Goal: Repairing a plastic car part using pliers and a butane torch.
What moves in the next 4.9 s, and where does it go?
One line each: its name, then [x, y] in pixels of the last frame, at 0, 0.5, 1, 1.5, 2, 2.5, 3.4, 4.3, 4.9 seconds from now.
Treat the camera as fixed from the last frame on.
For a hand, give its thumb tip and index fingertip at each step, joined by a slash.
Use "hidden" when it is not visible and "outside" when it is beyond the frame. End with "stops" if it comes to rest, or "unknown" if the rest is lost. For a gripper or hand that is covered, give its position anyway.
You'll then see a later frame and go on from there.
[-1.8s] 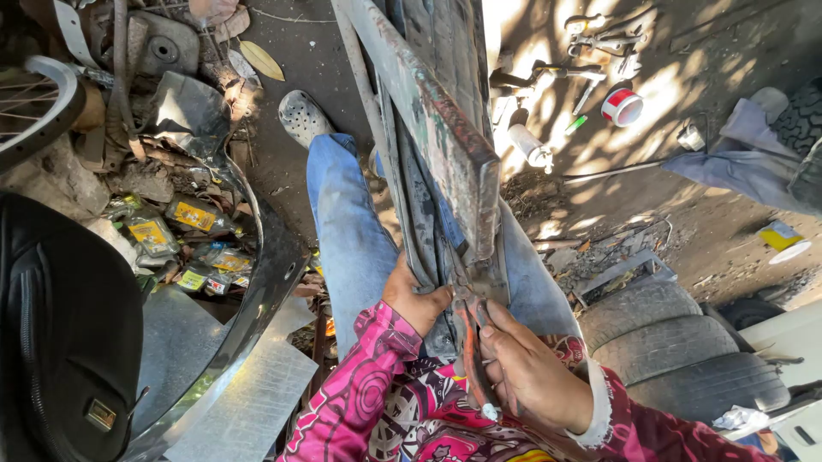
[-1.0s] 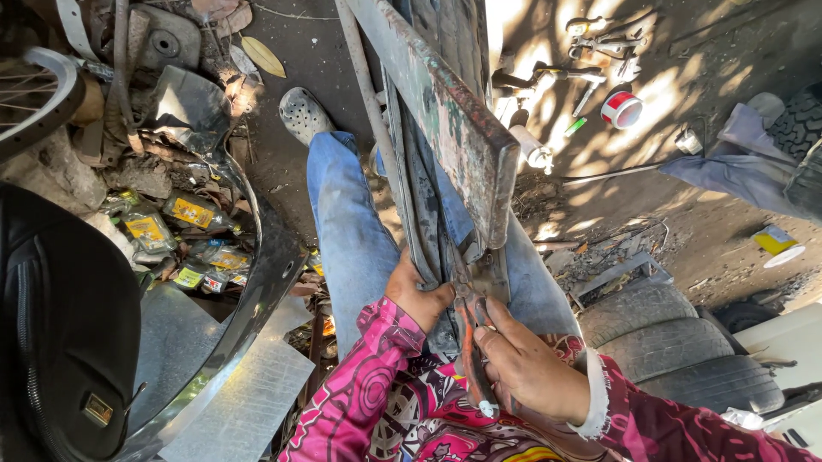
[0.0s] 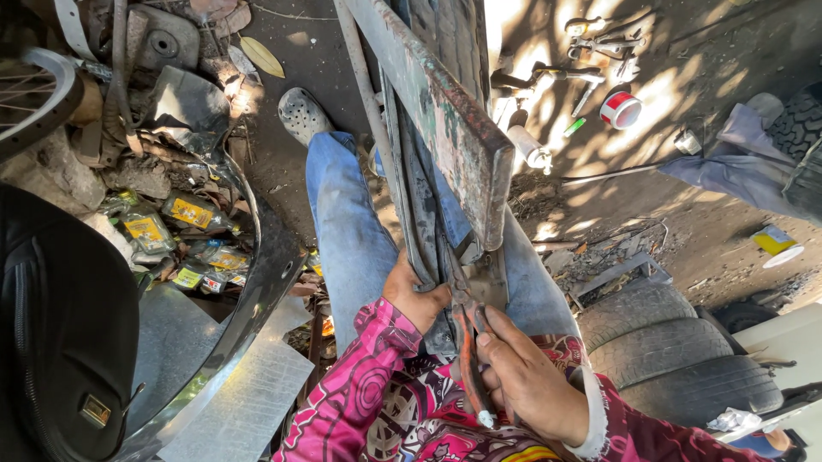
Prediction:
long dusty ribbed plastic car panel: [443, 135] [443, 135] [445, 135] [447, 134] [446, 133] [441, 133] [448, 129] [450, 124] [455, 117]
orange-handled long-nose pliers: [466, 331] [466, 327] [468, 328] [468, 327] [471, 327] [467, 323] [468, 327] [549, 253] [546, 259]
right hand: [487, 337]/[463, 308] [485, 329]/[462, 302] [486, 330]/[463, 306] [484, 332]/[464, 312] [490, 332]/[480, 302] [486, 327]/[476, 300] [489, 328]/[465, 305] [559, 284]/[556, 274] [571, 297]/[567, 288]

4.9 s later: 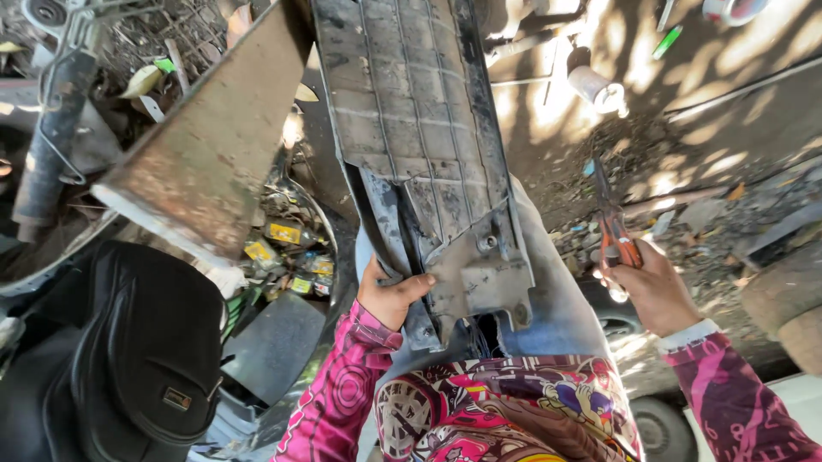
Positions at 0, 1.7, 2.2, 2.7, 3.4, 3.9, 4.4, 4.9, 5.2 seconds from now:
long dusty ribbed plastic car panel: [414, 115] hidden hidden hidden [387, 108] [372, 112] [365, 126] stops
orange-handled long-nose pliers: [610, 225] [452, 110] [452, 110] [452, 110] hidden hidden hidden hidden hidden
right hand: [612, 269]/[607, 259] [652, 143]/[644, 139] [654, 128]/[644, 135] [602, 184]/[586, 189] [522, 220]/[514, 209] [461, 227]/[472, 189] [411, 258]/[400, 212] [407, 264]/[394, 240] [413, 259]/[395, 236]

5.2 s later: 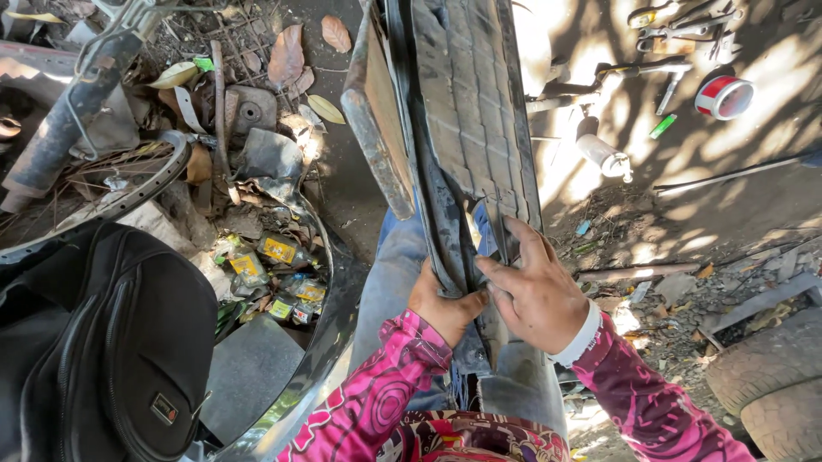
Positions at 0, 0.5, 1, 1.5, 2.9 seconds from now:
long dusty ribbed plastic car panel: [470, 135] [472, 135] [473, 137] [465, 119] [552, 203]
left hand: [484, 294]/[466, 259] [484, 295]/[464, 255] [482, 296]/[468, 261] [463, 292]/[446, 256] [362, 458]/[362, 405]
right hand: [499, 290]/[482, 260] [494, 287]/[484, 249] [497, 289]/[524, 205] [534, 219]/[534, 209] [707, 196]/[687, 127]

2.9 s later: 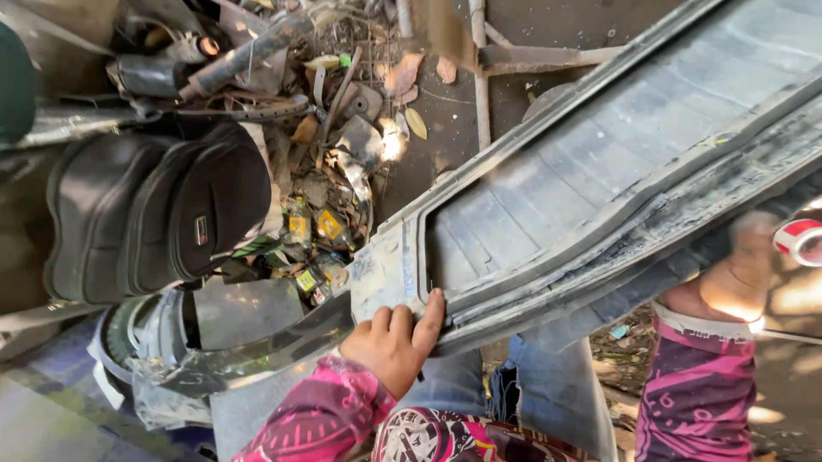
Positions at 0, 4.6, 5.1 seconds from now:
long dusty ribbed plastic car panel: [629, 180] [704, 304] outside
left hand: [413, 339]/[437, 290] [510, 134]/[537, 132] [580, 116]/[632, 103]

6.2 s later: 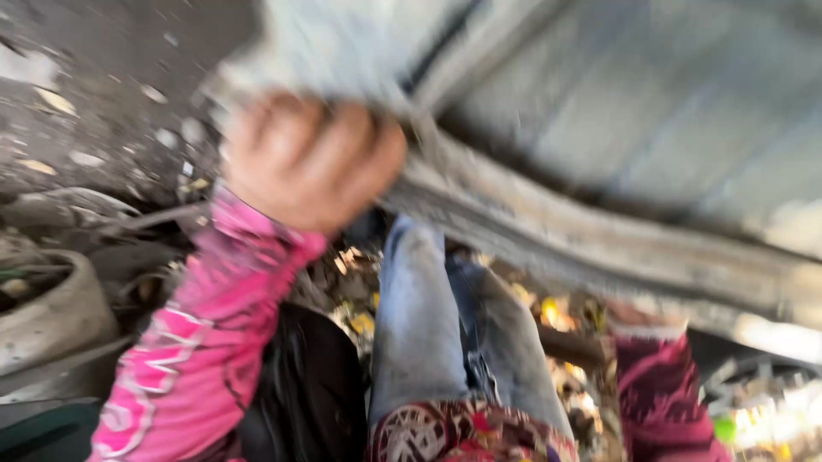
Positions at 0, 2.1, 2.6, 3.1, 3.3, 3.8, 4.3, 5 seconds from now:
long dusty ribbed plastic car panel: [681, 115] hidden [683, 214] [679, 198] [641, 199] [612, 201] [578, 173] [581, 180]
metal T-handle socket wrench: hidden [450, 251] [472, 256] [559, 276] [774, 327] [300, 415] [199, 357] [260, 355]
right hand: [727, 175]/[696, 138] [425, 288]/[424, 293] unknown

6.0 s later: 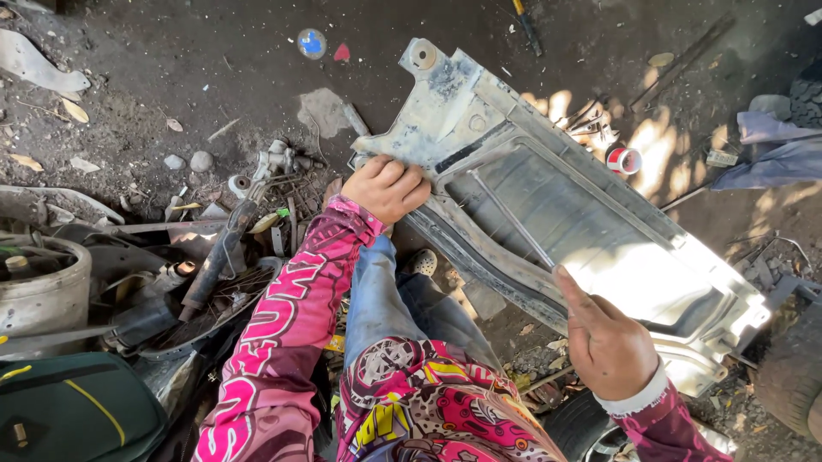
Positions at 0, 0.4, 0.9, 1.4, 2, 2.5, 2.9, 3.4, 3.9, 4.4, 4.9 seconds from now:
long dusty ribbed plastic car panel: [572, 228] [571, 228] [584, 226] [620, 240] [624, 238] [616, 239] [610, 230] [600, 225] [594, 216] [581, 216] [588, 222]
metal T-handle socket wrench: [527, 234] [523, 227] [601, 269] [536, 254] [538, 268] [529, 278] [536, 266] [544, 254] [519, 228] [525, 257] [519, 231]
right hand: [572, 315]/[559, 268] [572, 302]/[563, 256] [541, 313]/[528, 318] [577, 279]/[573, 257] [581, 281]/[582, 280] [579, 282]/[583, 281] [574, 277]/[576, 276] [572, 277]/[573, 266] [569, 297]/[565, 261] [561, 313]/[557, 283] [548, 292]/[551, 263]

